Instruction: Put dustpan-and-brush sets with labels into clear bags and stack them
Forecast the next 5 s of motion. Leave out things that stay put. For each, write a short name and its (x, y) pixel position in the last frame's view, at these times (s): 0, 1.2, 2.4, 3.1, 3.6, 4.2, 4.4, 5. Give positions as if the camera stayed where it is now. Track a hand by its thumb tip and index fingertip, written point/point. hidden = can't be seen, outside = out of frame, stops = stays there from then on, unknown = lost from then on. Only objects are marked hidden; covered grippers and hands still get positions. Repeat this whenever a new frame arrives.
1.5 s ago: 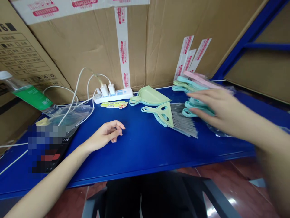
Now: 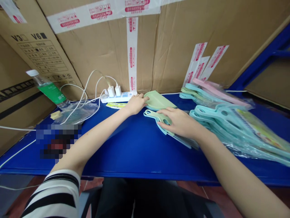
light green dustpan: (157, 101) (122, 120) (126, 137) (127, 136) (126, 135) (130, 134) (131, 134) (128, 135)
light green brush with grey bristles: (167, 120) (158, 120) (125, 133) (124, 133) (124, 131) (127, 131) (127, 131) (125, 132)
left hand: (146, 104)/(147, 101) (107, 122)/(111, 112) (115, 132)/(119, 123) (115, 127)/(117, 129) (116, 129)/(119, 132) (116, 129)/(120, 131) (116, 130)/(120, 132) (117, 130)/(121, 130)
right hand: (158, 121)/(154, 115) (152, 120)/(148, 114) (119, 134)/(112, 127) (118, 136)/(113, 126) (118, 138)/(114, 126) (119, 141)/(117, 126) stops

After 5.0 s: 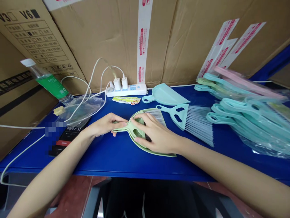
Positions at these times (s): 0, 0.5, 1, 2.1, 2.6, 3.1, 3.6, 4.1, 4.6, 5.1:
light green dustpan: (150, 134) (149, 135) (149, 135) (138, 137) stops
light green brush with grey bristles: (142, 130) (142, 130) (142, 131) (135, 134) stops
yellow-green printed label: (126, 100) (126, 100) (126, 100) (126, 100) (126, 100) (124, 101) (125, 101) (127, 103) (127, 107) (145, 128)
left hand: (131, 127)/(133, 126) (130, 127)/(133, 124) (130, 128)/(134, 123) (122, 130)/(125, 128) (119, 130)/(122, 129) (118, 130)/(121, 129) (118, 130)/(121, 128) (118, 130)/(121, 127) (119, 130)/(121, 129) (121, 129)/(126, 128)
right hand: (134, 139)/(127, 124) (133, 139)/(127, 124) (134, 141)/(127, 127) (143, 126)/(137, 117) (142, 109)/(139, 113) (138, 105)/(136, 110) (141, 105)/(136, 108) (140, 106)/(138, 111) (144, 111)/(140, 115) (140, 135)/(138, 138)

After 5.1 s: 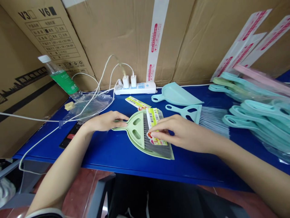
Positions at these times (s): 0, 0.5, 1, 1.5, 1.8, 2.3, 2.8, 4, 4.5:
light green dustpan: (147, 136) (148, 136) (151, 138) (153, 139) (154, 140) (157, 140) stops
light green brush with grey bristles: (143, 131) (144, 131) (147, 134) (149, 135) (150, 135) (152, 135) stops
yellow-green printed label: (156, 127) (156, 132) (160, 136) (163, 137) (164, 137) (167, 136) (168, 137) stops
clear plastic bag: (91, 105) (91, 105) (91, 105) (91, 105) (91, 105) (91, 105) (91, 105) (93, 106) (102, 112)
left hand: (130, 127)/(134, 126) (132, 127)/(135, 126) (133, 130)/(137, 129) (135, 131)/(138, 130) (136, 130)/(138, 131) (137, 129)/(140, 129) (137, 130)/(140, 130) (109, 111)/(109, 112) (118, 130)/(120, 131)
right hand: (151, 133)/(148, 136) (152, 146)/(145, 120) (154, 148)/(149, 118) (157, 145)/(151, 119) (159, 146)/(151, 119) (163, 144)/(156, 117) (163, 142)/(156, 117) (161, 130)/(154, 115) (163, 114)/(155, 112)

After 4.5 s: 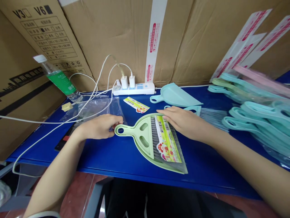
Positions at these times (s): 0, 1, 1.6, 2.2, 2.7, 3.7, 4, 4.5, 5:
light green dustpan: (157, 142) (155, 141) (154, 127) (160, 125) (160, 126) (161, 127) (161, 127) (162, 126) (161, 131)
light green brush with grey bristles: (152, 137) (151, 135) (148, 123) (154, 122) (154, 123) (154, 124) (154, 124) (155, 122) (154, 128)
yellow-green printed label: (168, 140) (166, 139) (163, 123) (169, 122) (168, 123) (169, 124) (169, 124) (171, 122) (169, 127)
clear plastic bag: (99, 114) (102, 125) (102, 125) (105, 126) (107, 126) (114, 130) (115, 130) (116, 130) (121, 121)
left hand: (115, 132)/(117, 133) (133, 133)/(132, 130) (130, 124)/(129, 122) (115, 115)/(110, 115) (112, 117)/(111, 118) (118, 118)/(123, 109) (118, 119)/(123, 110) (118, 117)/(125, 108) (121, 111)/(126, 105)
right hand: (162, 116)/(153, 113) (164, 111)/(155, 116) (163, 115)/(162, 97) (166, 116)/(160, 103) (166, 117)/(160, 103) (166, 117)/(160, 103) (166, 116)/(160, 102) (168, 115)/(162, 101) (167, 119)/(159, 103)

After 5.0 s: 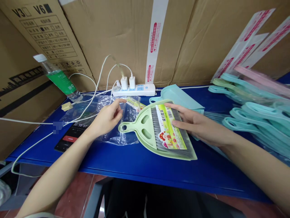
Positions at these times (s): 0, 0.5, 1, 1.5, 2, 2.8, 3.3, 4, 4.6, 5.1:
light green dustpan: (161, 131) (159, 131) (159, 129) (159, 130) (156, 130) (137, 129) (133, 129) (131, 129) (132, 130) (135, 132)
light green brush with grey bristles: (154, 128) (152, 128) (153, 125) (153, 125) (151, 127) (135, 126) (130, 125) (128, 126) (129, 127) (131, 128)
yellow-green printed label: (170, 128) (168, 128) (168, 125) (168, 125) (165, 127) (146, 127) (142, 128) (139, 127) (140, 128) (143, 132)
clear plastic bag: (121, 121) (123, 131) (127, 132) (133, 131) (134, 132) (140, 133) (140, 133) (137, 132) (138, 133) (141, 138)
left hand: (121, 111)/(127, 105) (129, 116)/(135, 108) (118, 110)/(121, 106) (116, 119)/(118, 122) (119, 121)/(116, 128) (105, 113)/(111, 114) (104, 111)/(111, 112) (102, 117)/(110, 117) (118, 125)/(122, 111) (115, 156)/(130, 120)
right hand: (168, 119)/(160, 104) (166, 120)/(159, 104) (166, 118)/(162, 105) (166, 119)/(159, 105) (164, 121)/(157, 107) (162, 124)/(154, 114) (161, 129)/(152, 123) (161, 130)/(151, 123) (161, 130)/(151, 125) (167, 124)/(156, 123)

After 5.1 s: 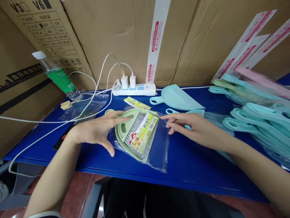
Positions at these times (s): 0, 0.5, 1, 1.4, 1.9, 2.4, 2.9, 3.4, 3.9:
light green dustpan: (135, 132) (139, 130) (139, 128) stops
light green brush with grey bristles: (131, 127) (136, 124) (138, 122) stops
left hand: (115, 155)/(130, 119) (115, 130)/(130, 122) (118, 116)/(130, 116) (117, 115)/(131, 116) (117, 116)/(131, 117) (117, 115)/(131, 116) (120, 116)/(131, 116) (130, 146)/(129, 140) (126, 148)/(130, 140)
right hand: (167, 124)/(157, 123) (170, 125)/(158, 119) (171, 147)/(158, 148) (167, 142)/(155, 146) (167, 140)/(151, 141) (165, 137)/(158, 138) (163, 140)/(161, 138) (165, 140)/(162, 140) (167, 138)/(164, 141)

